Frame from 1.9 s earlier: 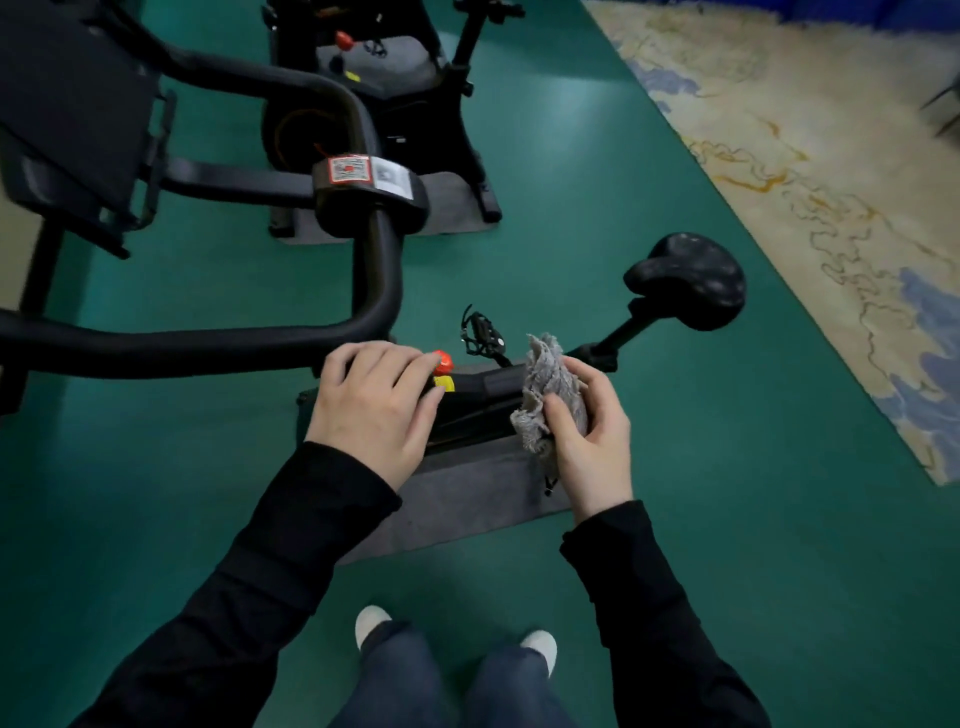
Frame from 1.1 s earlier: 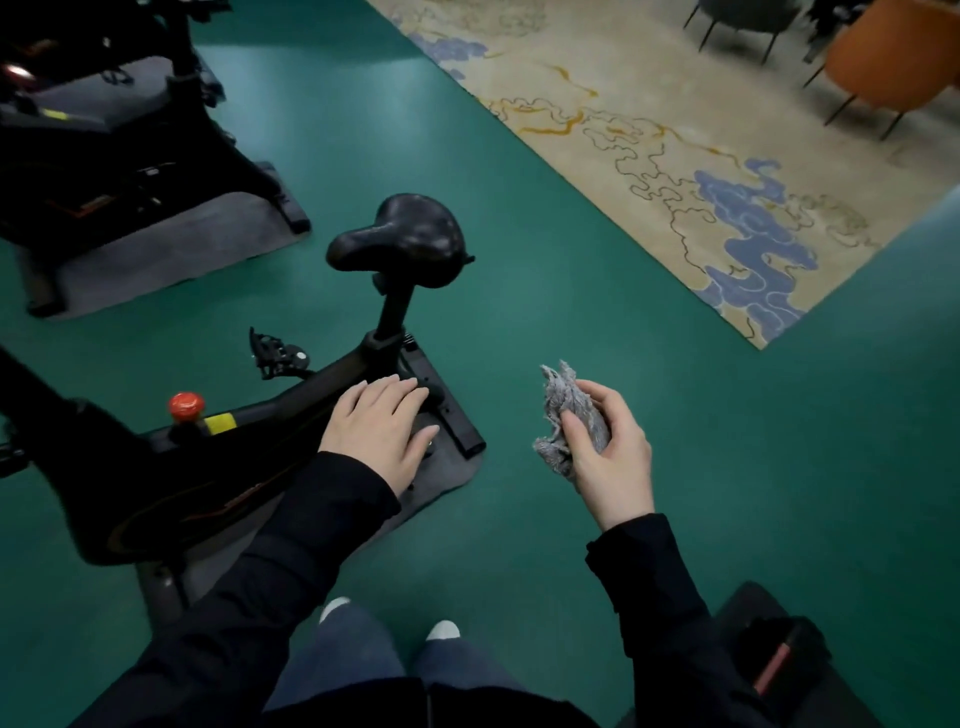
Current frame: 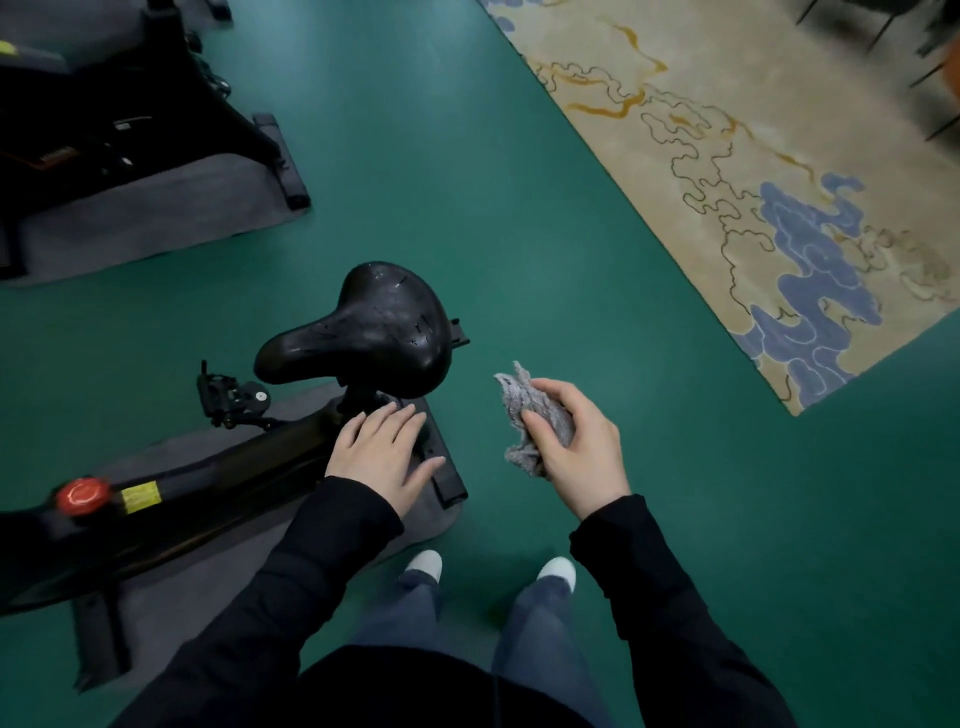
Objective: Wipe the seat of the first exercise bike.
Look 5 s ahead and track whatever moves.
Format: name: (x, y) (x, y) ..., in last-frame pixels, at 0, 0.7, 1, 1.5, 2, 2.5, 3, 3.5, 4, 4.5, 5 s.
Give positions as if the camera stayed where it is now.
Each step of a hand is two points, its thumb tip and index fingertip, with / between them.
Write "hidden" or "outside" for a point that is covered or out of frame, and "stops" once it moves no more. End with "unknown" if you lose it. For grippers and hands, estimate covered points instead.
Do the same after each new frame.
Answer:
gray cleaning cloth: (533, 417) (679, 314) (660, 277) (526, 213) (446, 228) (401, 234) (349, 261) (338, 376) (326, 355) (345, 306) (343, 285)
left hand: (441, 445)/(423, 397) (560, 362)/(519, 336) (547, 354)/(502, 338) (453, 333)/(407, 339) (440, 349)/(391, 373) (441, 338)/(407, 382) (414, 359)/(391, 393) (374, 374)/(356, 371) (379, 376)/(362, 368) (401, 350)/(369, 365) (456, 315)/(380, 367)
right hand: (526, 414)/(527, 388) (675, 311)/(666, 291) (656, 275)/(646, 257) (521, 210)/(505, 199) (442, 230)/(422, 227) (401, 236)/(380, 242) (352, 258)/(329, 266) (335, 360)/(331, 381) (333, 338)/(335, 362) (354, 295)/(331, 307) (345, 286)/(334, 296)

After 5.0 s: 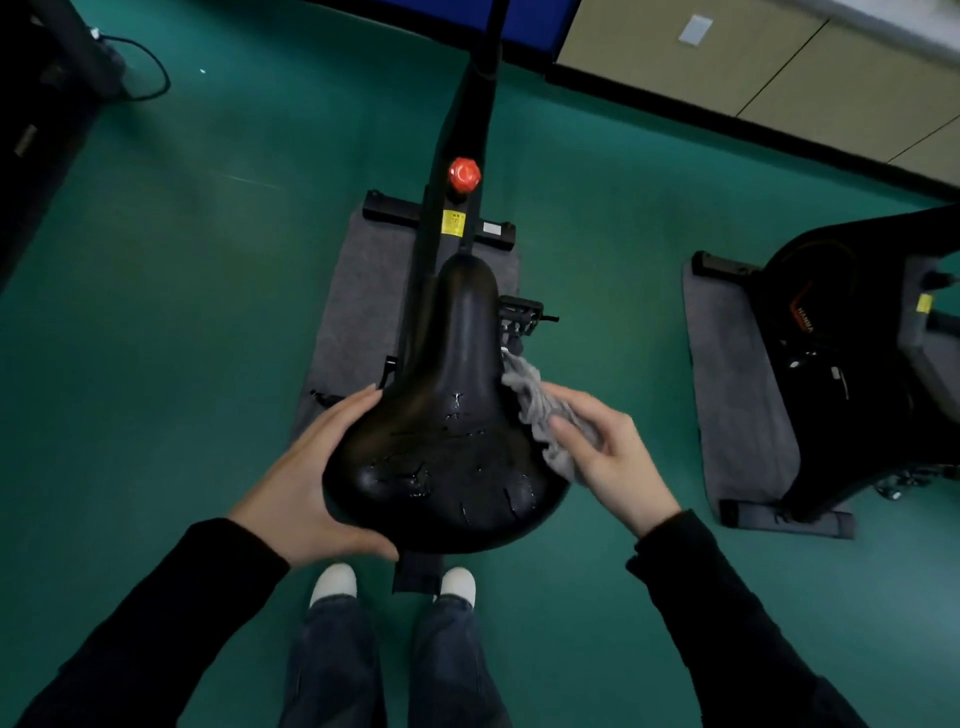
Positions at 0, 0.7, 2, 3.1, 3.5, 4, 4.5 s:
gray cleaning cloth: (546, 414) (542, 471) (439, 470) (506, 490) (408, 464) (342, 534) (356, 538)
left hand: (403, 564)/(388, 391) (396, 557)/(391, 402) (399, 553)/(360, 404) (395, 545)/(349, 399) (408, 533)/(344, 461) (493, 525)/(446, 506) (489, 510)/(443, 502)
right hand: (546, 420)/(531, 389) (548, 500)/(560, 453) (482, 507)/(447, 459) (498, 522)/(533, 477) (436, 478)/(401, 435) (360, 533)/(331, 551) (373, 532)/(355, 550)

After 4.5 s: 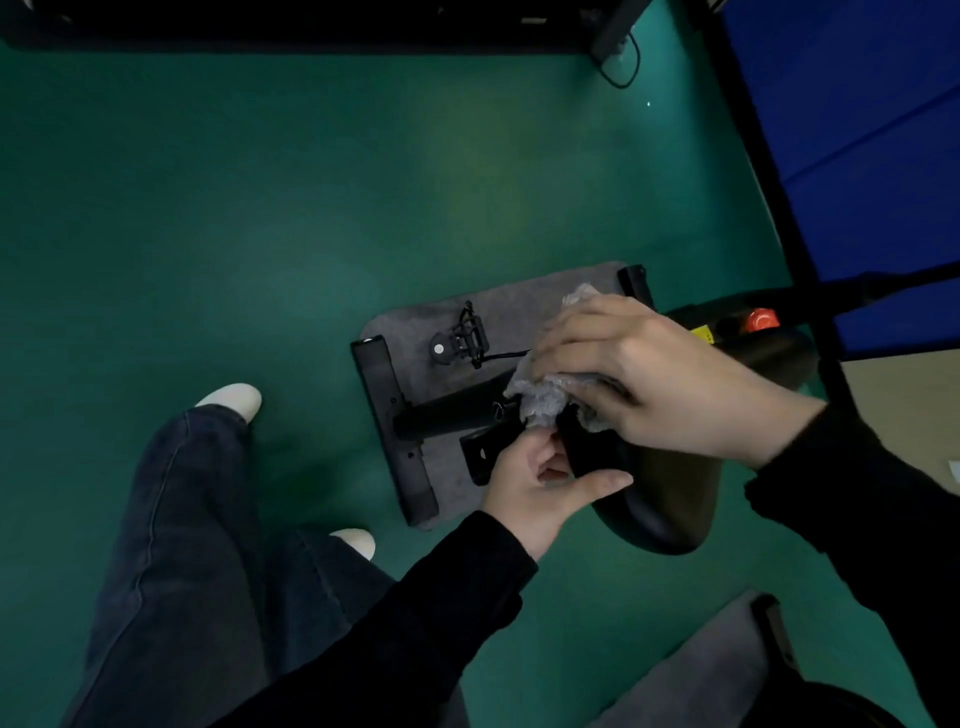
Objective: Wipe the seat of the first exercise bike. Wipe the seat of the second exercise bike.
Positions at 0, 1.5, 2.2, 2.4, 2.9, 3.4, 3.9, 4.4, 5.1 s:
gray cleaning cloth: (552, 369) (708, 702) outside outside hidden hidden outside outside outside
left hand: (623, 484)/(597, 437) (580, 425)/(610, 380) outside outside outside outside outside outside outside
right hand: (568, 381)/(537, 375) (714, 723)/(739, 687) outside outside unknown

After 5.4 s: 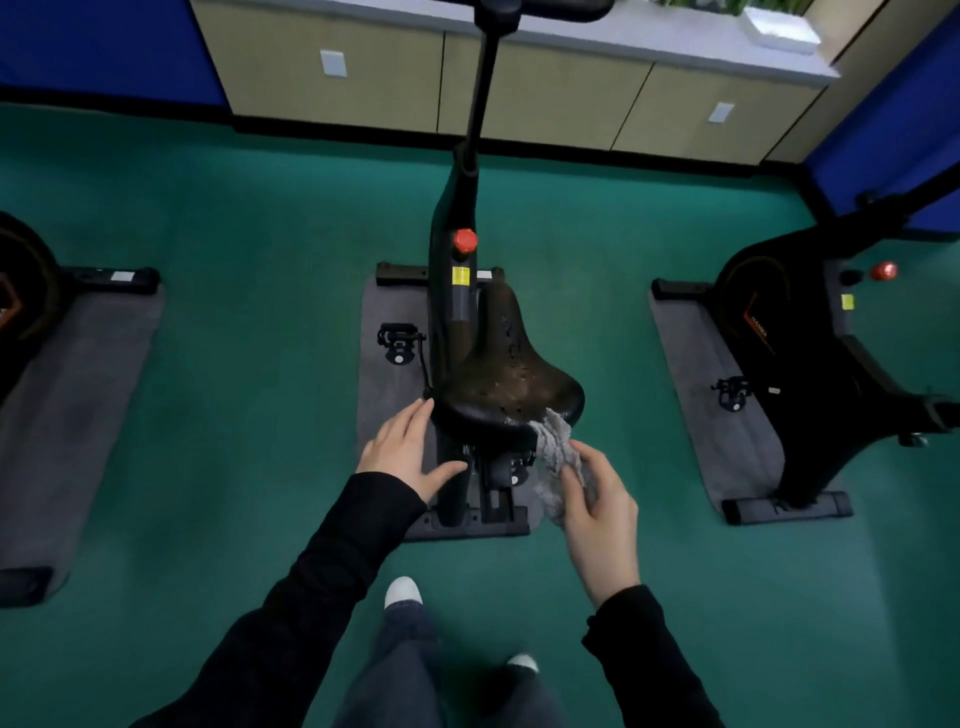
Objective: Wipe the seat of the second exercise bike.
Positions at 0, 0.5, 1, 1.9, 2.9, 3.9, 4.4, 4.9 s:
gray cleaning cloth: (555, 462) (519, 361) (466, 356) (483, 297) (553, 359) (564, 396) stops
left hand: (464, 455)/(426, 390) (486, 433)/(430, 379) (487, 432)/(434, 389) (484, 411)/(451, 363) (475, 353)/(479, 334) (489, 443)/(452, 371) stops
right hand: (565, 470)/(559, 446) (528, 362)/(516, 338) (479, 355)/(459, 348) (505, 302)/(486, 290) (549, 361)/(535, 355) (574, 404)/(570, 376) unknown

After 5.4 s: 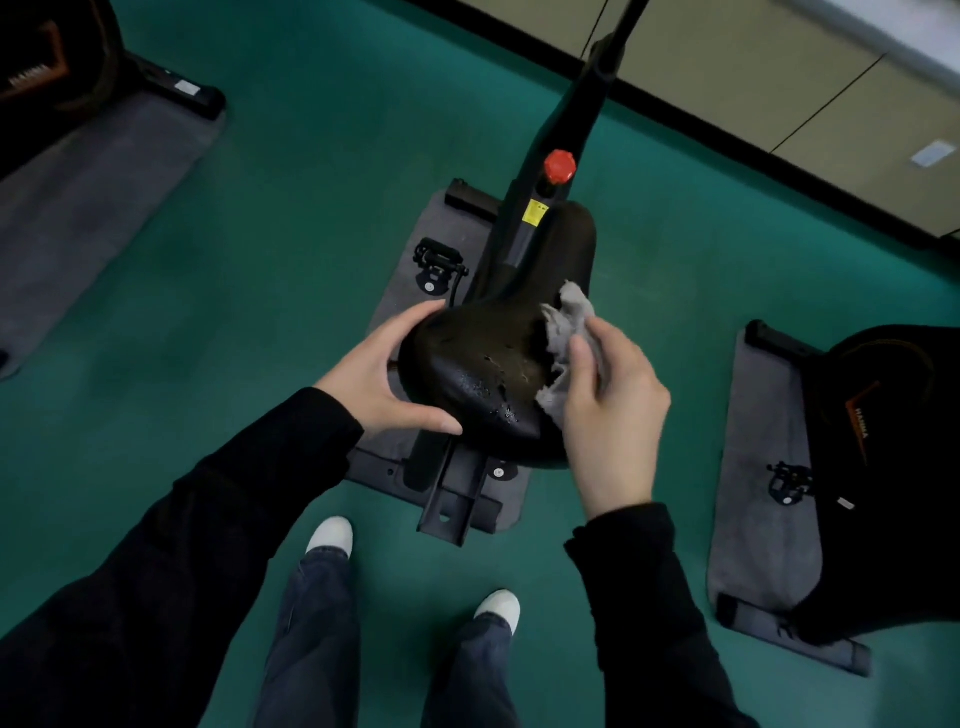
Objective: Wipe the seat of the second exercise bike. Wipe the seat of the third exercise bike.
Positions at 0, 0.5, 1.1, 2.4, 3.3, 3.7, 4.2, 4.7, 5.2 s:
gray cleaning cloth: (569, 351) (501, 349) (451, 358) (446, 315) (629, 358) (760, 482) outside outside outside
left hand: (462, 428)/(450, 302) (471, 430)/(408, 316) (549, 473)/(468, 404) (565, 459)/(476, 410) (482, 464)/(443, 422) (472, 429)/(473, 344) outside/(886, 591) outside outside
right hand: (577, 344)/(581, 322) (499, 364)/(495, 328) (463, 367)/(434, 348) (434, 305)/(419, 300) (650, 352)/(636, 318) (789, 476)/(781, 436) outside outside outside

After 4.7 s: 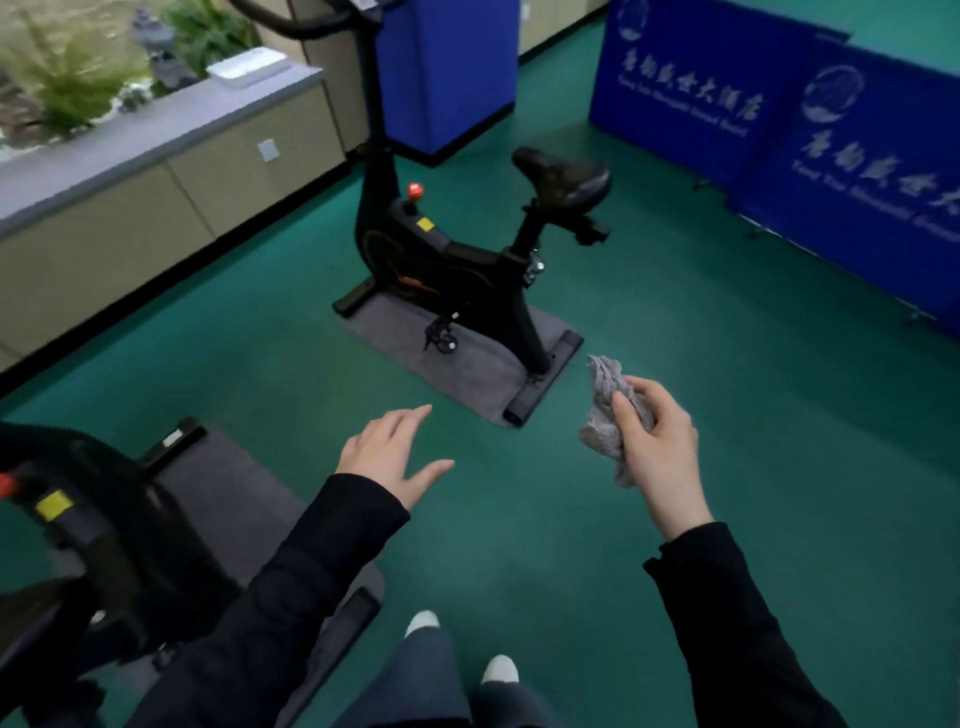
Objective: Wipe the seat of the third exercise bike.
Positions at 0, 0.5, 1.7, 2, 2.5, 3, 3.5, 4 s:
gray cleaning cloth: (612, 414) (694, 313) (776, 185) (720, 166) (644, 144) (575, 134) (524, 170) (513, 158)
left hand: (450, 449)/(427, 392) (590, 331)/(572, 295) (691, 222)/(653, 209) (647, 216)/(605, 208) (592, 191)/(551, 186) (550, 181)/(529, 187) (540, 193)/(536, 187) (540, 195)/(539, 182)
right hand: (616, 395)/(612, 383) (697, 298)/(695, 292) (773, 174)/(768, 171) (717, 156)/(710, 155) (639, 139)/(634, 135) (576, 129)/(567, 128) (521, 163)/(514, 169) (511, 153)/(507, 160)

